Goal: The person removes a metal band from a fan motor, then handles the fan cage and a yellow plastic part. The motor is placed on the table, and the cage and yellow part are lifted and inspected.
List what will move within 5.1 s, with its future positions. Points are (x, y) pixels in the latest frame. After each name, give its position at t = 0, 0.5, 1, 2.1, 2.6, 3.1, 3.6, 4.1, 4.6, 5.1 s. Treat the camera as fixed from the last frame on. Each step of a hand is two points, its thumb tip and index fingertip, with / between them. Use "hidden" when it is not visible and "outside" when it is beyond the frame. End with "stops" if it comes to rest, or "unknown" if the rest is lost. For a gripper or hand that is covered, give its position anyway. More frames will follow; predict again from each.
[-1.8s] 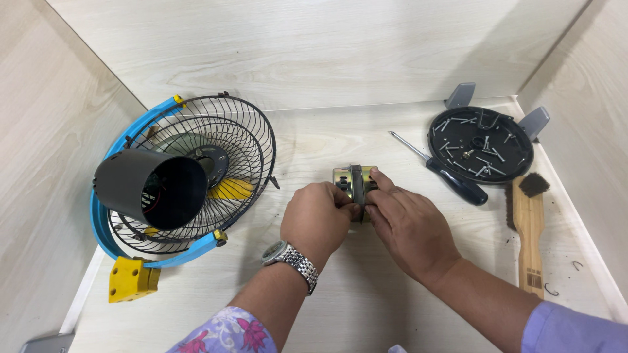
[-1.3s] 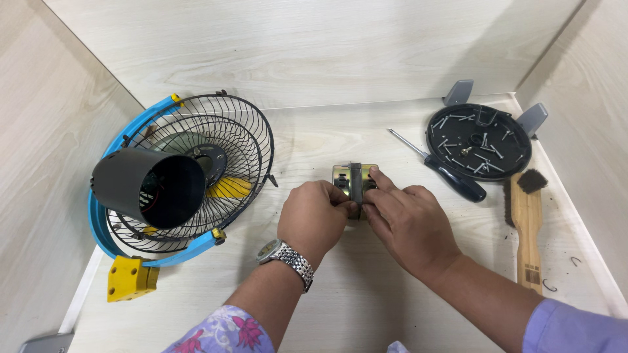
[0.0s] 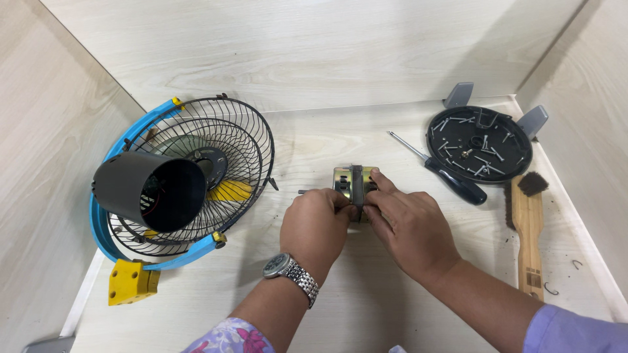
left hand: (353, 208)/(348, 210) (353, 211)/(348, 210) (352, 212)/(346, 208) (354, 213)/(343, 209) (352, 211)/(347, 211) (353, 209)/(350, 207) (324, 204)/(310, 184) (364, 225)/(335, 187) (367, 206)/(335, 168) (338, 167)/(358, 185)
right hand: (368, 214)/(372, 203) (368, 211)/(373, 207) (368, 215)/(371, 207) (395, 204)/(391, 176) (371, 214)/(368, 203) (367, 211)/(371, 205) (410, 225)/(402, 218) (392, 227)/(384, 171) (381, 205)/(375, 182) (397, 159)/(371, 165)

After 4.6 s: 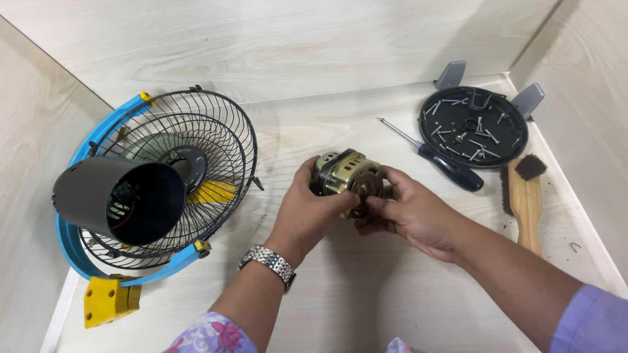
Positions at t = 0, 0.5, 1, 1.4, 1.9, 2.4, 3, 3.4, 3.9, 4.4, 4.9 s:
brass-colored fan motor: (348, 180) (349, 174) (358, 200) (348, 202) (355, 200) (358, 187) (354, 205) stops
black cylindrical motor housing: (120, 199) (120, 199) (120, 199) (120, 199) (120, 199) (122, 188) (106, 190) (286, 170) (334, 106) stops
wire fan cage with blue arm and yellow block: (184, 171) (184, 171) (184, 171) (184, 171) (184, 171) (184, 171) (184, 171) (184, 171) (184, 171) (174, 169) (171, 159)
left hand: (354, 199)/(320, 160) (321, 160)/(344, 176) (355, 202)/(342, 187) (359, 216)/(330, 185) (370, 220)/(326, 185) (151, 170)/(83, 150) (53, 208)/(8, 170) (251, 188)/(230, 137) (240, 238)/(207, 191) (205, 238)/(217, 205) (207, 210)/(207, 192)
right hand: (368, 197)/(362, 172) (383, 149)/(356, 155) (371, 200)/(358, 168) (354, 233)/(355, 166) (353, 234)/(369, 172) (341, 220)/(375, 153) (374, 195)/(381, 134) (300, 178)/(299, 126) (358, 110)/(358, 117) (357, 82)/(370, 100) (357, 97)/(379, 100)

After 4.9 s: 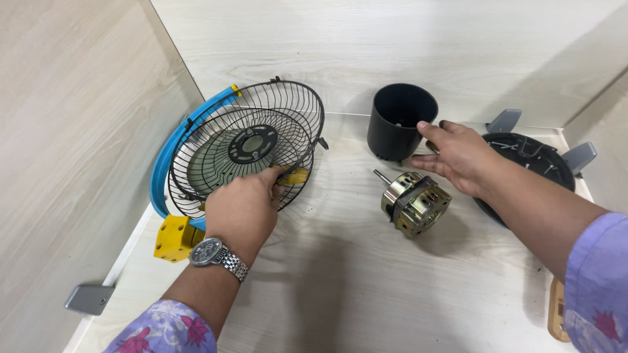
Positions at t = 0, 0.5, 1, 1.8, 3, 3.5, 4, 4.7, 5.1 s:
wire fan cage with blue arm and yellow block: (251, 145) (279, 96) (304, 119) (328, 128) (335, 165) (307, 213) (309, 208) (305, 209) (312, 195)
left hand: (277, 190)/(278, 176) (315, 139)/(308, 131) (315, 64)/(316, 67) (301, 42)/(319, 67) (334, 54)/outside (321, 166)/(305, 93) (300, 113)/(319, 72) (252, 68)/(318, 74) (253, 82)/(310, 53)
right hand: (422, 122)/(437, 130) (341, 234)/(333, 190) (323, 283)/(320, 206) (368, 210)/(351, 158) (396, 60)/(378, 41) (338, 159)/(314, 87) (339, 157)/(348, 63) (284, 158)/(299, 56) (295, 140)/(299, 35)

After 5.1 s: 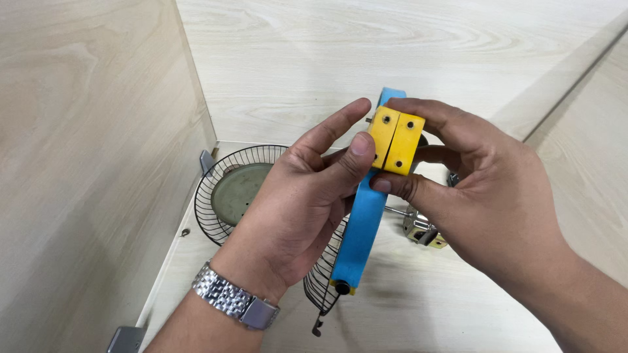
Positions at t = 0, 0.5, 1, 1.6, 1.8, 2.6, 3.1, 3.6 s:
wire fan cage with blue arm and yellow block: (359, 226) (372, 215) (390, 220) (372, 233) (367, 231) (376, 208) (379, 192) (369, 187)
left hand: (370, 140)/(376, 114) (366, 157)/(366, 120) (369, 151)/(368, 115) (361, 143)/(382, 122) (373, 145)/(379, 136) (390, 174)/(381, 141) (320, 168)/(330, 165) (262, 224)/(264, 215)
right hand: (384, 181)/(389, 106) (395, 182)/(382, 119) (394, 174)/(421, 140) (377, 172)/(412, 153) (376, 179)/(414, 158) (365, 197)/(406, 171) (351, 203)/(384, 140) (328, 201)/(361, 138)

